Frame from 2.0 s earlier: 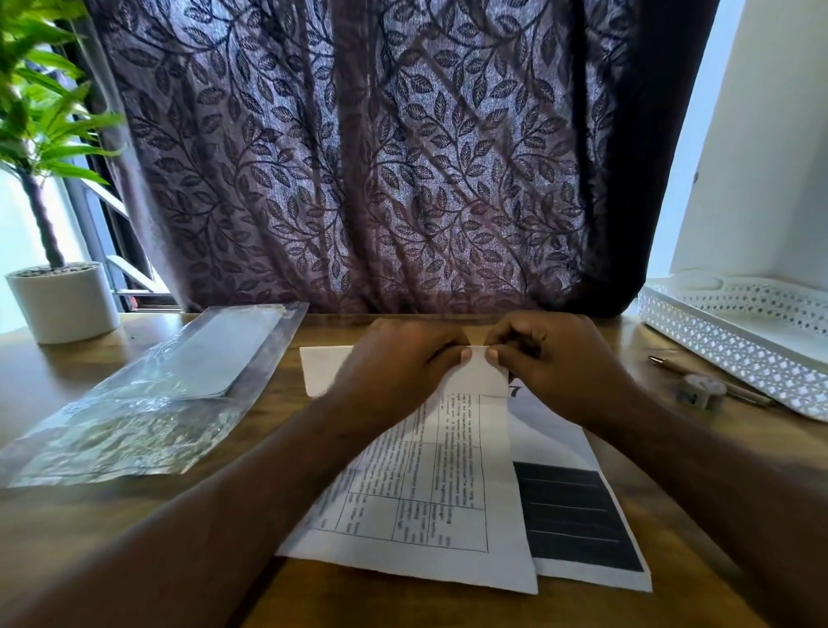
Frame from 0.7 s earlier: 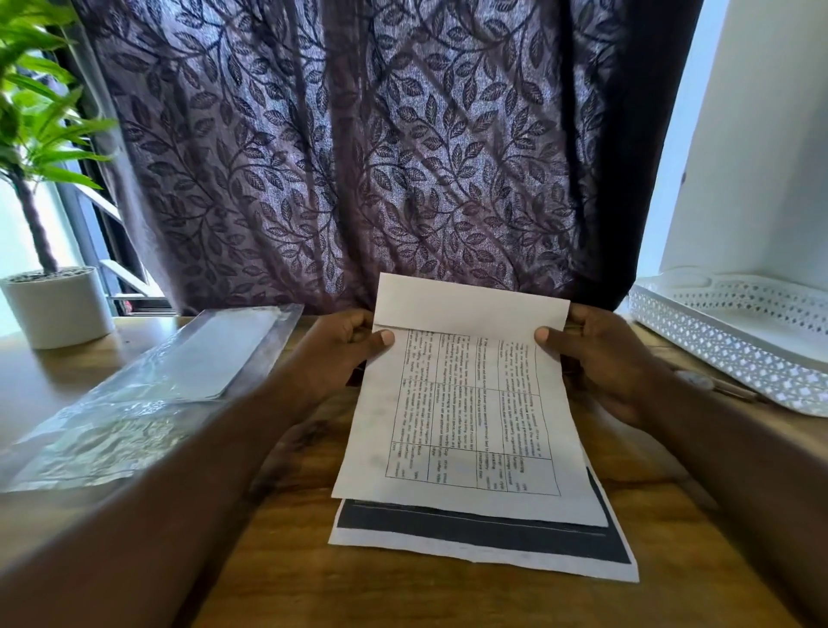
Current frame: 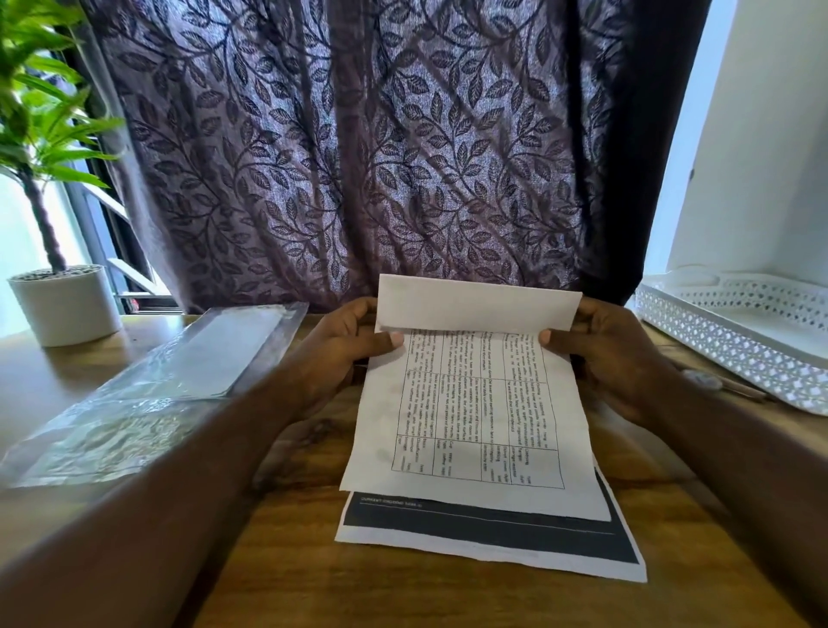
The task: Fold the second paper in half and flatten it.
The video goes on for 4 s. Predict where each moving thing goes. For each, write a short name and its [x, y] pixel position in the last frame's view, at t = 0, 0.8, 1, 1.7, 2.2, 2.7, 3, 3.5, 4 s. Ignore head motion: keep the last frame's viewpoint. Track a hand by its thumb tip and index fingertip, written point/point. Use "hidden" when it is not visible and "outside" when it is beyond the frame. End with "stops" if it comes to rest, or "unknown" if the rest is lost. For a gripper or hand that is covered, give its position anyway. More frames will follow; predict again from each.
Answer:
white paper with printed table: [475, 399] [465, 407] [461, 412] [472, 430] [457, 428] [436, 418] [412, 436] [445, 398] [466, 382]
left hand: [399, 338]/[406, 313] [391, 341]/[393, 327] [396, 347]/[399, 342] [448, 351]/[448, 354] [429, 355]/[428, 352] [419, 348]/[421, 347] [455, 348]/[454, 355] [386, 330]/[389, 334] [373, 319]/[376, 323]
right hand: [542, 338]/[536, 311] [539, 332]/[519, 337] [526, 353]/[519, 328] [459, 356]/[459, 361] [504, 365]/[504, 370] [505, 354]/[508, 356] [477, 353]/[482, 356] [524, 332]/[524, 335] [530, 342]/[522, 331]

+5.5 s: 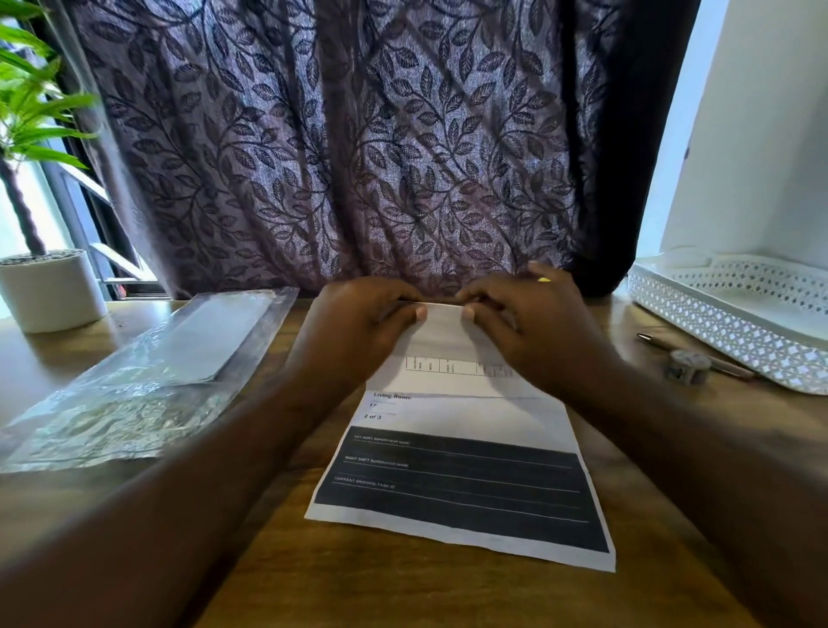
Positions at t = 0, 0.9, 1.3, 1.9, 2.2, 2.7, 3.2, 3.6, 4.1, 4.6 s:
white paper with printed table: [446, 350] [444, 334] [437, 363] [447, 326] [454, 315] [466, 283] [478, 261] [552, 272] [500, 271] [447, 256]
left hand: [420, 302]/[421, 298] [380, 283]/[385, 279] [454, 317]/[460, 306] [369, 289]/[371, 287] [389, 294]/[396, 288] [382, 292]/[397, 282] [404, 288]/[408, 273] [459, 306]/[463, 281] [430, 301]/[432, 274] [381, 263]/[390, 257]
right hand: [470, 302]/[462, 300] [523, 300]/[514, 298] [467, 315]/[468, 312] [533, 287]/[527, 288] [541, 280]/[538, 282] [521, 298]/[510, 281] [540, 271]/[509, 277] [473, 299]/[439, 304] [581, 238]/[552, 241] [526, 277]/[511, 288]

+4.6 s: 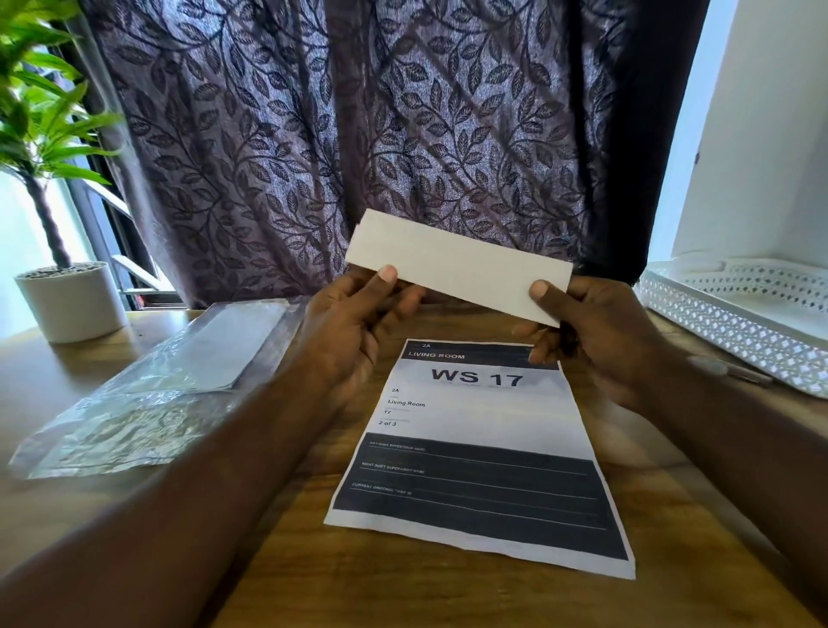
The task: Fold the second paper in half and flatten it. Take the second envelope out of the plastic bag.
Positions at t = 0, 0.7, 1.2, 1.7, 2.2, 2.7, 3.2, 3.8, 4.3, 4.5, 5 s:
white paper with printed table: [459, 265] [431, 281] [469, 307] [457, 353] [473, 344] [470, 387] [475, 385] [523, 369] stops
clear plastic bag: [171, 394] [171, 394] [171, 394] [171, 394] [171, 394] [171, 394] [171, 394] [171, 394] [169, 384] [175, 378] [169, 369]
black and white WS 17 sheet: [479, 431] [479, 431] [479, 431] [486, 408] stops
left hand: [394, 273]/[403, 267] [383, 274]/[394, 270] [383, 302]/[396, 302] [395, 353]/[402, 345] [398, 339]/[392, 317] [407, 377]/[403, 360] [419, 362]/[409, 331] [317, 390]/[313, 364] [111, 440]/[66, 394] [102, 438]/[66, 392] [102, 434]/[69, 390]
right hand: [536, 284]/[522, 295] [510, 299]/[496, 293] [546, 303]/[530, 314] [519, 328]/[525, 358] [543, 324]/[550, 348] [533, 370]/[559, 372] [530, 331]/[549, 346] [315, 404]/[315, 396] [97, 468]/[98, 458] [110, 445]/[128, 430] [149, 407]/[168, 395]

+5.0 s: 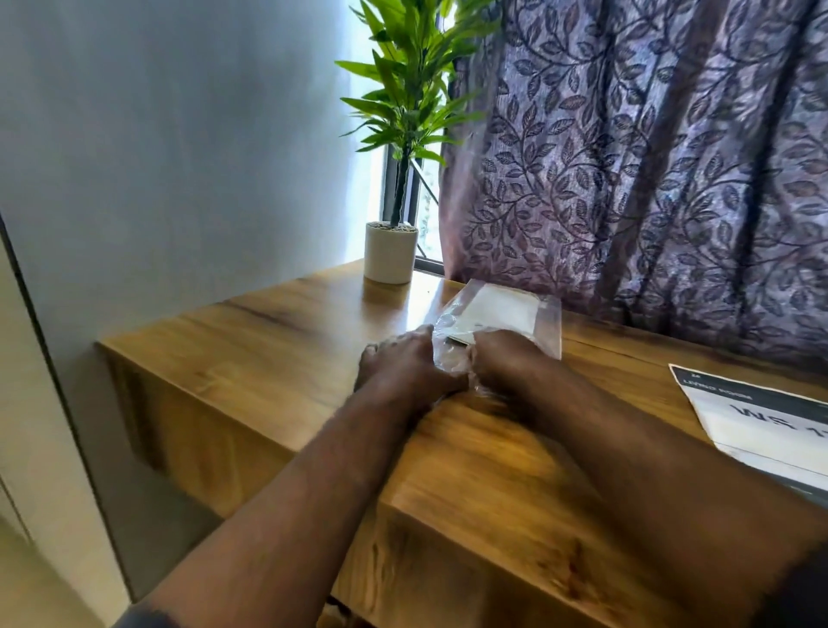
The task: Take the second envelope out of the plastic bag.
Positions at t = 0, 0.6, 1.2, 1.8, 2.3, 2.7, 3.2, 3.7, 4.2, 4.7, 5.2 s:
white envelope with yellow strip: [495, 315] [495, 306] [532, 277] [811, 236] [715, 400] [679, 432] [673, 427] [664, 428] [675, 433] [677, 434] [723, 397]
clear plastic bag: [479, 331] [480, 322] [500, 364] [464, 347] stops
left hand: [473, 370]/[439, 327] [467, 363]/[424, 313] [474, 361]/[435, 319] [648, 275]/[634, 299] [806, 367]/[781, 350] [750, 402]/[744, 393] [810, 378]/[781, 388] [797, 369]/[781, 382] [814, 375]/[792, 385] [826, 372]/[811, 386] outside/[819, 351]
right hand: [474, 358]/[477, 352] [466, 341]/[455, 323] [631, 206]/[610, 196] outside outside outside outside outside outside outside outside

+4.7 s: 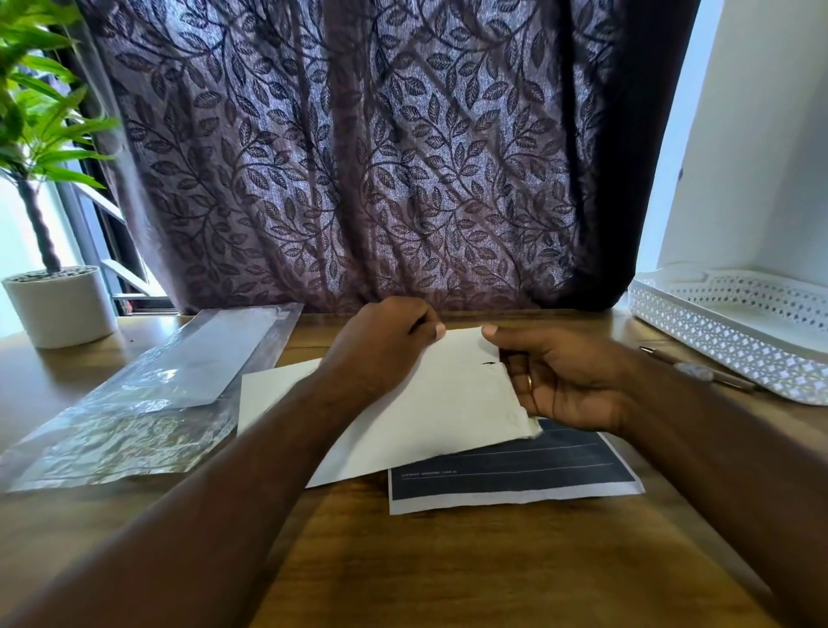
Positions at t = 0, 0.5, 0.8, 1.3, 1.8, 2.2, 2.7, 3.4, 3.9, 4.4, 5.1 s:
white paper with printed table: hidden hidden hidden hidden hidden hidden [476, 389] [499, 367] [550, 287] [513, 307] hidden
white envelope with yellow strip: [395, 408] [415, 361] [420, 355] [410, 347] [412, 345] [399, 348] [362, 350] [352, 337] [335, 338] [354, 337] [400, 352]
left hand: [439, 321]/[434, 337] [449, 308]/[426, 305] [453, 301]/[436, 314] [388, 277]/[380, 301] [487, 422]/[486, 286] [461, 392]/[478, 292] [421, 374]/[428, 279] [414, 374]/[401, 268] [404, 373]/[377, 266] [425, 378]/[408, 269] [470, 390]/[471, 286]
right hand: [482, 339]/[465, 351] [499, 323]/[465, 329] [505, 326]/[456, 324] [502, 349]/[458, 323] [501, 320]/[472, 316] [515, 298]/[474, 319] [532, 360]/[530, 362] [539, 376]/[529, 339] [609, 283]/[614, 277] [582, 284]/[564, 284] [508, 333]/[498, 337]

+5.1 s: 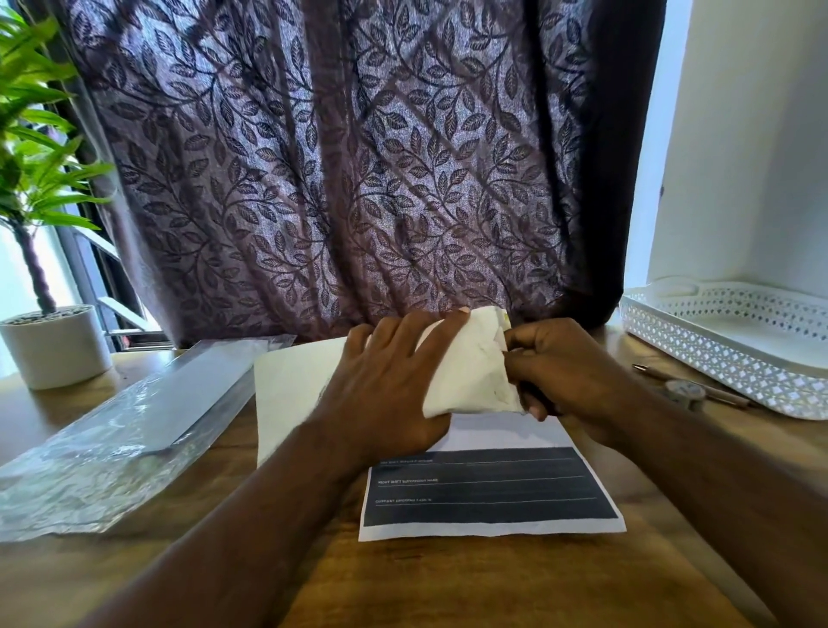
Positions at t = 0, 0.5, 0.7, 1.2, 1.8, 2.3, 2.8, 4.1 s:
white envelope with yellow strip: [386, 382] [384, 384] [377, 383] [384, 391] [390, 390] [424, 377] [441, 368] [407, 519]
left hand: [458, 418]/[454, 313] [457, 420]/[455, 314] [451, 416]/[448, 311] [458, 429]/[466, 321] [481, 436]/[478, 317] [411, 330]/[389, 276] [406, 330]/[407, 326] [418, 344]/[430, 349]
right hand: [493, 358]/[484, 363] [489, 364]/[476, 348] [508, 333]/[486, 333] [480, 354]/[463, 350] [467, 388]/[459, 356] [492, 358]/[491, 335] [530, 326]/[533, 314] [494, 361]/[472, 373]

